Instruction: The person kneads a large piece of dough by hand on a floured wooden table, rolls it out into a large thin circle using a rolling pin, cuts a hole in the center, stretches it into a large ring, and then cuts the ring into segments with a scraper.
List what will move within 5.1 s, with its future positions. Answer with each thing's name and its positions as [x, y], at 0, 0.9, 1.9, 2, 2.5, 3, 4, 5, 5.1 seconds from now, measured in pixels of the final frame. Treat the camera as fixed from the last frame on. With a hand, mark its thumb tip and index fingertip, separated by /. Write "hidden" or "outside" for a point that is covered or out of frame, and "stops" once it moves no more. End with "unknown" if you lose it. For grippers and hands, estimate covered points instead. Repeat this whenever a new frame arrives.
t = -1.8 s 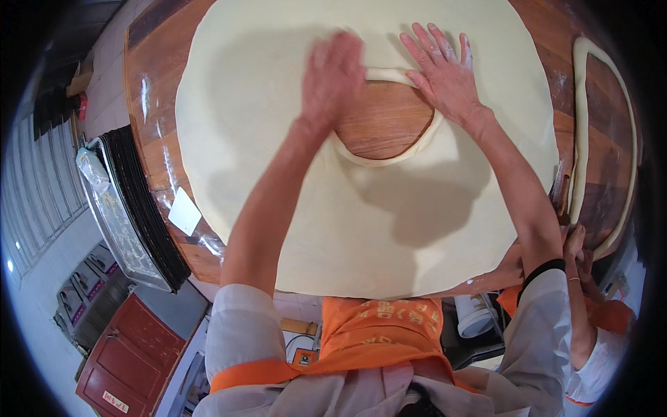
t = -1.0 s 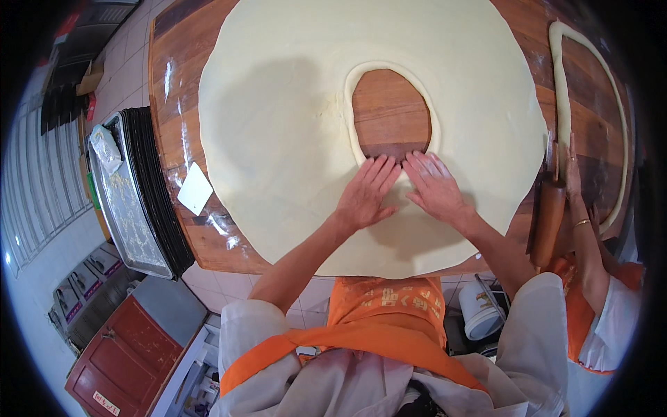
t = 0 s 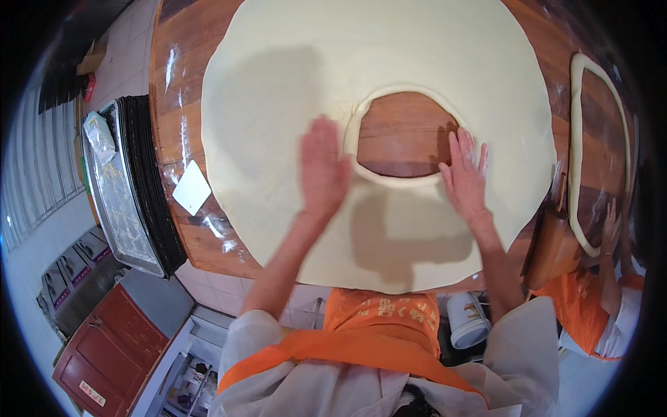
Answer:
large dough sheet / ring: [349, 130] [338, 111] [320, 105] [328, 119] [321, 129] [326, 135] [333, 144] [301, 139] [293, 134]
left hand: [349, 158]/[335, 124] [409, 75]/[394, 41] [345, 66]/[356, 35] [367, 84]/[382, 52] [341, 212]/[349, 176] [349, 214]/[354, 188] [375, 267]/[388, 245] [361, 94]/[337, 66] [344, 71]/[320, 46]
right hand: [444, 165]/[453, 135] [460, 68]/[475, 47] [430, 18]/outside [422, 27]/outside [477, 178]/[469, 152] [388, 190]/[386, 160] [451, 225]/[450, 199] [450, 100]/[476, 83] [469, 87]/[487, 69]

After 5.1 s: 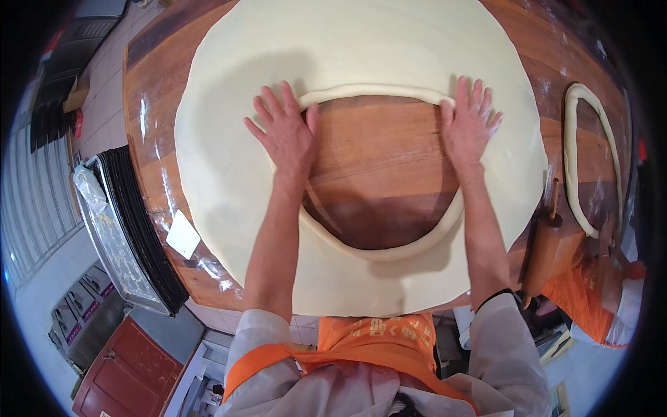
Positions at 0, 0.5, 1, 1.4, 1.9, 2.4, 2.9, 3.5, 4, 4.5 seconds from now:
large dough sheet / ring: [266, 182] [289, 147] [297, 174] [274, 146] [286, 154] [277, 166] [271, 174] [276, 180] [274, 175] [279, 176]
left hand: [310, 107]/[281, 84] [378, 66]/[362, 34] [372, 17]/outside [297, 86]/[310, 58] [294, 78]/[293, 50] [297, 235]/[301, 204] [351, 222]/[348, 196] [344, 287]/[337, 263] [433, 288]/[429, 268] [450, 260]/[455, 227]
right hand: [446, 102]/[464, 80] [457, 67]/[475, 44] [390, 17]/outside outside [305, 18]/outside [322, 218]/[310, 190] [313, 302]/[305, 280] [407, 244]/[400, 221] [438, 263]/[432, 252] [478, 212]/[470, 185]

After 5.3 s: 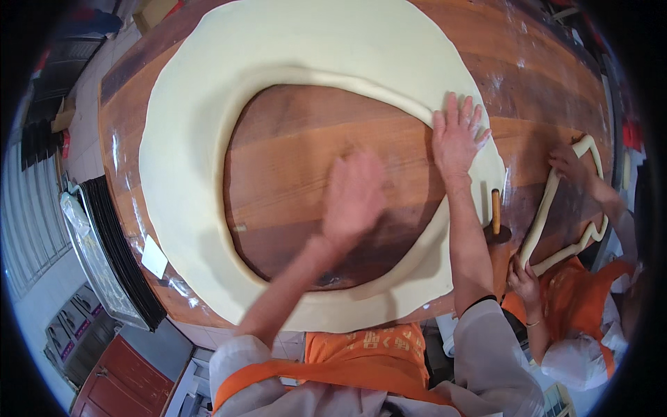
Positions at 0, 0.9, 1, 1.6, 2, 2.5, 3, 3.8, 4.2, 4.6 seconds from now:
large dough sheet / ring: [216, 188] [220, 178] [217, 179] [205, 219] [195, 162] [200, 194] [203, 186] [223, 167] [200, 235] [175, 204]
left hand: [378, 194]/[380, 164] [334, 71]/[308, 40] [327, 97]/[298, 66] [188, 80]/[164, 77] [241, 86]/[212, 69] [202, 36]/[181, 30] [206, 39]/[192, 43] [274, 144]/[261, 110] [180, 200]/[174, 181] [190, 187]/[171, 168]
right hand: [435, 117]/[454, 96] [391, 29]/[397, 6] [401, 23]/[406, 2] [298, 71]/[285, 44] outside [250, 43]/[238, 14] outside [220, 24]/[223, 15] [217, 75]/[198, 59] [160, 137]/[154, 118]

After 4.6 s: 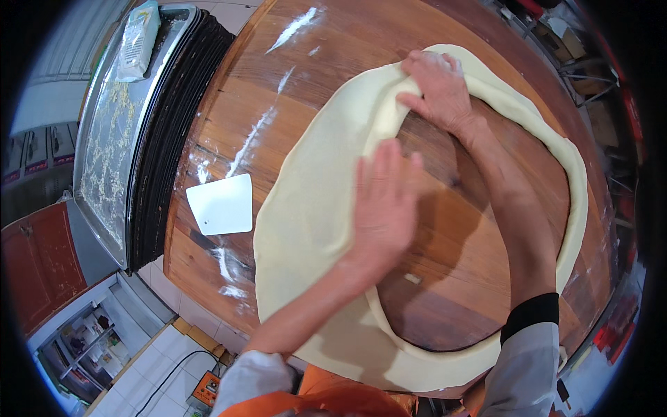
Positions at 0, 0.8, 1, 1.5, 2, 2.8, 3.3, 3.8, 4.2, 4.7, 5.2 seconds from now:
large dough sheet / ring: [344, 177] [347, 198] [346, 187] [338, 210] [352, 199] [305, 241] [303, 243] [300, 223] [302, 229] [305, 231] [304, 208]
left hand: [398, 188]/[403, 148] [408, 160]/[399, 132] [420, 147]/[401, 103] [396, 124]/[380, 125] [425, 215]/[428, 199] [315, 313]/[318, 291] [317, 315]/[318, 290] [307, 300]/[310, 281] [387, 320]/[396, 302] [293, 335]/[295, 317] [292, 337]/[294, 320]
right hand: [402, 92]/[409, 65] [471, 136]/[478, 105] [465, 95]/[471, 63] [474, 91]/[481, 100] [383, 118]/[374, 86] [302, 198]/[279, 172] [285, 195]/[310, 186] [379, 308]/[381, 285] [314, 370]/[320, 351] [325, 315]/[321, 293] [268, 270]/[285, 259]

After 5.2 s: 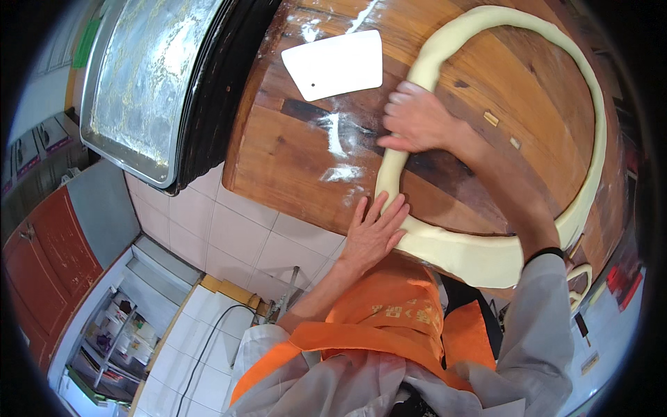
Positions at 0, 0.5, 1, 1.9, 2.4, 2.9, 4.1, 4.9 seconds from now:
large dough sheet / ring: [422, 75] [439, 97] [459, 95] [542, 87] [573, 120] [587, 161] [590, 112] [591, 96]
wooden rolling pin: [552, 283] [552, 283] [552, 283] [552, 283] [567, 281] [588, 275] stops
left hand: [401, 231]/[406, 206] [391, 224]/[399, 200] [472, 249]/[484, 231] [502, 278]/[514, 259] [525, 262]/[536, 236] [529, 286]/[540, 265] [589, 124]/[599, 112] [591, 100]/[599, 88]
right hand: [384, 142]/[404, 128] [512, 176]/[520, 156] [460, 286]/[470, 275] [505, 282]/[520, 271] [560, 272]/[569, 277] [545, 212]/[559, 195] [593, 172]/[597, 168] [597, 115]/[604, 114]

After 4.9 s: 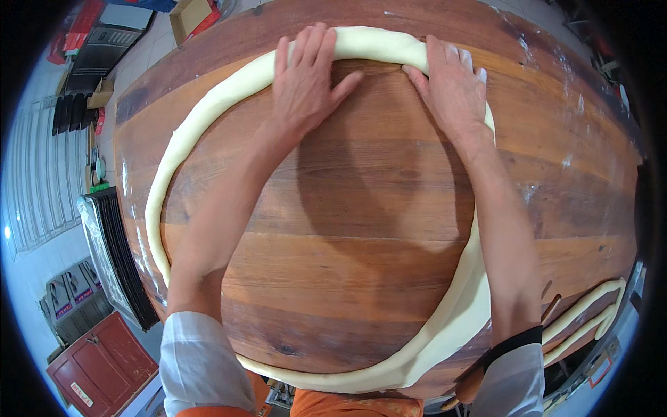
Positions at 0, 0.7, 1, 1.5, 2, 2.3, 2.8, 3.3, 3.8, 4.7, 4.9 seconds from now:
large dough sheet / ring: [155, 235] [150, 257] [152, 274] [154, 286] [161, 297] [169, 287] [176, 276] [184, 277] [183, 276] [159, 263] [147, 260]
left hand: [358, 72]/[335, 35] [388, 133]/[356, 100] [405, 295]/[404, 263] [442, 383]/[450, 358] [334, 356]/[321, 339] [343, 391]/[347, 381] [337, 381]/[337, 370] [255, 351]/[235, 336] [218, 339]/[208, 337] [195, 298]/[168, 291] [182, 202]/[150, 185]
right hand: [413, 69]/[432, 44] [457, 166]/[473, 134] [399, 283]/[388, 258] [475, 328]/[474, 310] [405, 362]/[394, 347] [421, 383]/[408, 373] [410, 366]/[395, 352] [318, 384]/[302, 370] [307, 381]/[285, 369] [304, 276]/[290, 255] [293, 147]/[273, 108]

